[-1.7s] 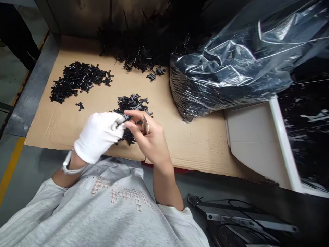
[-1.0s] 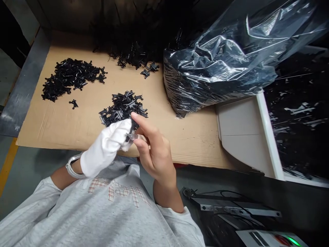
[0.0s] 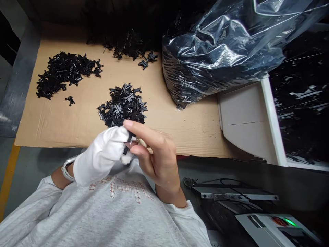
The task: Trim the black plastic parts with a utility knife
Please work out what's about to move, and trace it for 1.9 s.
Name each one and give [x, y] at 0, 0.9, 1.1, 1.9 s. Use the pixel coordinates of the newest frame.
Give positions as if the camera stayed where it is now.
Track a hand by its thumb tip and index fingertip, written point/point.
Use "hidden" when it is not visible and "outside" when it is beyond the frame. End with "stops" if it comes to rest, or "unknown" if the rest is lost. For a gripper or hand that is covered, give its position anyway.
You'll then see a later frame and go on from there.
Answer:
metal utility knife: [134, 143] [156, 125] [161, 125] [146, 102]
small black plastic part: [128, 142] [127, 132] [129, 133] hidden
right hand: [127, 146]/[119, 121] [133, 126]/[124, 127] [136, 126]/[134, 133] [131, 99]/[134, 104]

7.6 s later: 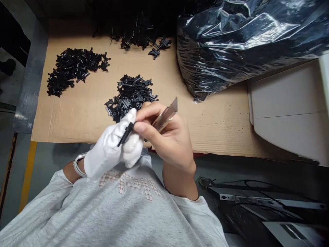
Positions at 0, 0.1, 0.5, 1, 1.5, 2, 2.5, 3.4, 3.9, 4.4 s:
metal utility knife: [163, 119] [169, 116] [171, 112] [144, 123] [157, 112] [168, 117] [151, 98] [161, 101] [162, 113] [140, 125]
small black plastic part: [126, 134] [129, 131] [127, 117] [129, 118] [127, 121] [131, 121] hidden hidden hidden hidden
small black plastic part: hidden hidden hidden hidden hidden hidden hidden [80, 86] [127, 115] [132, 122]
right hand: [127, 124]/[134, 130] [137, 119]/[140, 129] [155, 108]/[143, 118] [139, 129]/[132, 107] [148, 120]/[142, 100] [139, 115]/[138, 126] [135, 95]/[136, 104] [142, 97]/[140, 103] [133, 108]/[127, 114] [135, 132]/[121, 101]

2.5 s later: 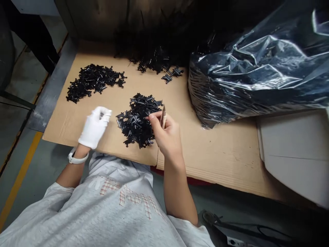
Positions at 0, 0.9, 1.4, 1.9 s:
metal utility knife: [163, 118] [174, 124] [175, 137] [155, 144]
small black plastic part: hidden [98, 96] [140, 131] [145, 139]
left hand: [109, 111]/[108, 115] [93, 99]/[92, 102] [135, 125]/[133, 135] [148, 135]/[140, 149]
right hand: [149, 113]/[147, 121] [155, 117]/[152, 121] [148, 127]/[142, 131] [149, 149]/[140, 120]

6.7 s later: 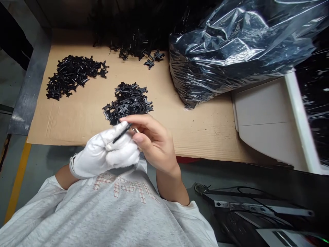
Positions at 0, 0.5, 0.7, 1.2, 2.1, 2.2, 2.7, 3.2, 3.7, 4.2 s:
metal utility knife: [136, 131] [153, 127] [156, 126] [154, 126] [146, 131] [148, 130] [144, 101] [157, 106] [153, 121] [163, 128]
small black plastic part: [122, 133] [124, 128] [127, 128] [128, 131] [121, 127] [124, 128] hidden hidden hidden hidden
small black plastic part: hidden hidden hidden hidden hidden hidden hidden [76, 102] [121, 124] [125, 121]
left hand: [130, 116]/[123, 143] [116, 117]/[121, 129] [114, 111]/[117, 130] [127, 123]/[118, 138] [120, 120]/[120, 133] [123, 122]/[121, 134] [74, 99]/[71, 96] [71, 99]/[73, 104] [119, 113]/[115, 123] [128, 125]/[132, 116]
right hand: [132, 136]/[120, 123] [126, 129]/[131, 134] [130, 127]/[135, 134] [135, 127]/[129, 130] [129, 129]/[125, 117] [126, 127]/[124, 124] [132, 101]/[134, 107] [141, 103]/[141, 105] [124, 120]/[121, 118] [129, 120]/[137, 118]

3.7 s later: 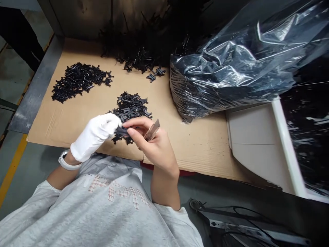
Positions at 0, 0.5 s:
metal utility knife: [151, 132] [160, 139]
left hand: [120, 121]/[115, 129] [128, 133]/[133, 125]
right hand: [125, 128]/[121, 126] [130, 129]/[137, 127]

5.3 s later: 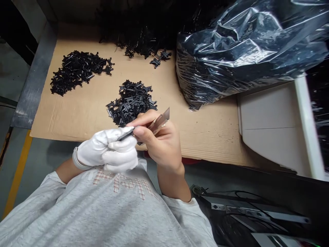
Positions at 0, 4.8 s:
metal utility knife: [158, 123] [146, 130]
left hand: [135, 124]/[112, 146] [147, 97]/[131, 130]
right hand: [129, 128]/[129, 133] [142, 141]/[133, 104]

